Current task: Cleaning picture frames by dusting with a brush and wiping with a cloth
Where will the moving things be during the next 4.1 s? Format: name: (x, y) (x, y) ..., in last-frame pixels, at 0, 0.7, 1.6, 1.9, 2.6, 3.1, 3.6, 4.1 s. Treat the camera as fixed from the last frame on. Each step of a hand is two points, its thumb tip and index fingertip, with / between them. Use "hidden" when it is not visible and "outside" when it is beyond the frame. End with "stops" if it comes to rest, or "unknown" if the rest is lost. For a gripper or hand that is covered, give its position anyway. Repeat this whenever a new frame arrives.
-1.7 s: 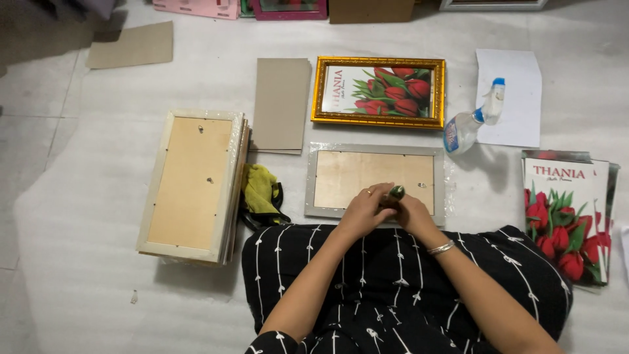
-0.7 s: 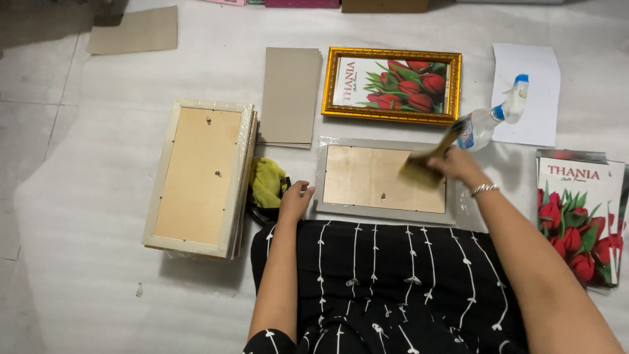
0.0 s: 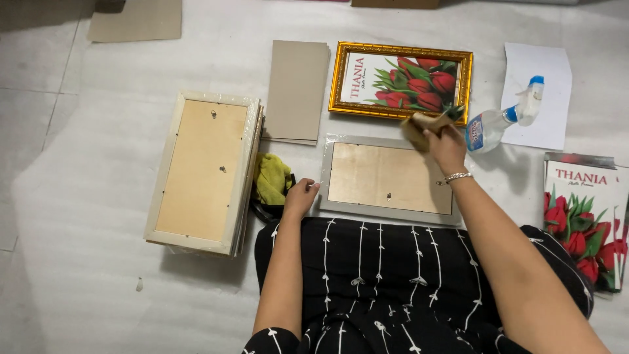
wide paintbrush with green-tipped handle: (429, 124) (380, 130) (338, 175) (345, 120) (471, 168) (393, 181) (358, 181) (473, 195)
left hand: (318, 185)/(312, 184) (320, 185)/(314, 185) (301, 170)/(314, 183) (302, 170)/(313, 184) (307, 172)/(315, 185) (302, 170)/(315, 185) (298, 169)/(314, 185) (297, 170)/(315, 187)
right hand: (423, 132)/(436, 134) (374, 136)/(387, 136) (334, 187)/(347, 181) (340, 129)/(347, 127) (463, 170)/(469, 173) (389, 182)/(399, 164) (343, 183)/(352, 191) (466, 199)/(475, 201)

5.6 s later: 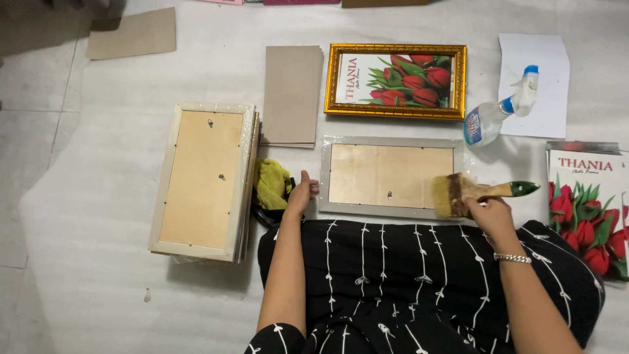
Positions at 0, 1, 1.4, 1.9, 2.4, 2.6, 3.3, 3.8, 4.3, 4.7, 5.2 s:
wide paintbrush with green-tipped handle: (477, 193) (514, 158) (506, 169) stops
pale gold picture frame with grey back: (391, 177) (391, 177) (393, 171) (388, 171) (392, 178) (393, 167) (407, 174) (400, 193) (392, 177) (390, 177) (388, 173)
left hand: (302, 171)/(318, 185) (311, 175)/(310, 182) (330, 180)/(315, 173) (330, 178)/(313, 168) (319, 185)/(317, 167) (318, 180)/(310, 158) (305, 166)/(310, 165) (313, 198)/(311, 188) (319, 182)/(314, 175) (322, 186)/(312, 177) (325, 182)/(313, 173)
right hand: (468, 200)/(472, 210) (511, 163)/(489, 152) (485, 163)/(486, 159) (445, 178)/(455, 166) (459, 176)/(463, 170) (468, 170)/(475, 159) (498, 172)/(491, 172) (481, 198)/(477, 193) (467, 186)/(469, 179) (475, 169)/(465, 181) (455, 186)/(460, 186)

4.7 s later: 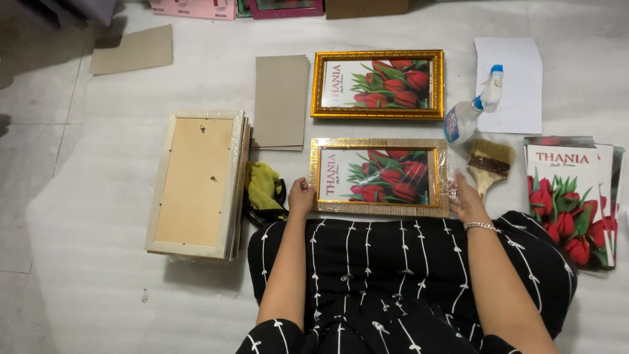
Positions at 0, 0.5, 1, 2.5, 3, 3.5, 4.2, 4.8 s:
wide paintbrush with green-tipped handle: (487, 169) (487, 169) (487, 169) (487, 169) (487, 165) (496, 159) (486, 177) (452, 131)
left hand: (315, 188)/(306, 180) (317, 184)/(306, 176) (314, 188)/(309, 180) (316, 188)/(309, 176) (316, 186)/(303, 177) (314, 184)/(296, 177) (315, 178)/(295, 171) (315, 177)/(300, 170)
right hand: (461, 168)/(453, 181) (445, 186)/(450, 187) (440, 185)/(444, 178) (437, 182)/(445, 170) (460, 183)/(471, 176) (493, 180)/(519, 173) (484, 178)/(487, 161) (441, 135)/(446, 125)

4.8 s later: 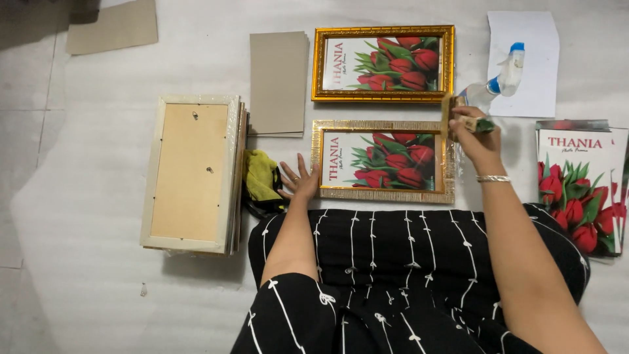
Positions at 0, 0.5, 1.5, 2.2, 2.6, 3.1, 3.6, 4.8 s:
wide paintbrush with green-tipped handle: (466, 117) (471, 113) (343, 152) (337, 125) (444, 141) (349, 135) (444, 145) (440, 157)
right hand: (450, 119)/(455, 108) (457, 119)/(460, 107) (337, 161)/(335, 147) (323, 126)/(334, 125) (434, 138)/(446, 135) (337, 130)/(353, 128) (443, 144)/(452, 134) (451, 159)/(453, 154)

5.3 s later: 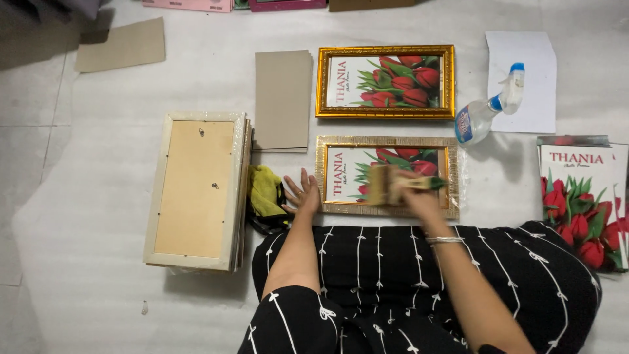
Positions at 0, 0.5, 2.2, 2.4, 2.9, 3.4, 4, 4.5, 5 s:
wide paintbrush with green-tipped handle: (400, 184) (388, 191) (447, 158) (359, 151) (445, 153) (432, 190) (396, 184) (370, 185) (357, 168)
right hand: (384, 188)/(406, 189) (371, 189)/(393, 186) (451, 163)/(450, 151) (352, 154)/(362, 165) (445, 153)/(455, 144) (429, 187)/(428, 178) (398, 185)/(396, 177) (372, 184)/(366, 175) (351, 165)/(357, 160)

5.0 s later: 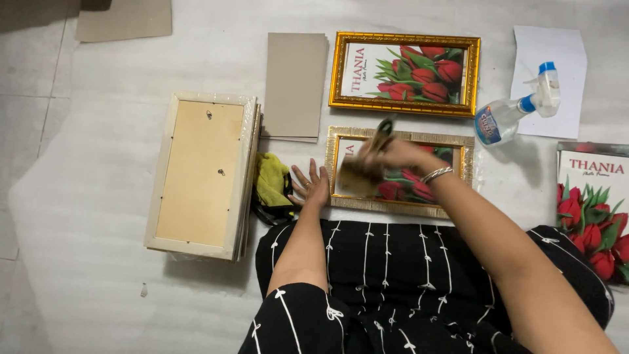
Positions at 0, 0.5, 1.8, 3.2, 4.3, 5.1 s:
wide paintbrush with green-tipped handle: (366, 162) (361, 138) (451, 154) (441, 182) (513, 170) (490, 202)
clear spray bottle with blue and white nozzle: (512, 111) (512, 111) (512, 111) (512, 111) (512, 111) (520, 154)
right hand: (360, 159)/(366, 154) (361, 146)/(360, 133) (437, 151)/(444, 158) (436, 186)/(446, 188) (492, 174)/(490, 172) (525, 128)/(544, 106)

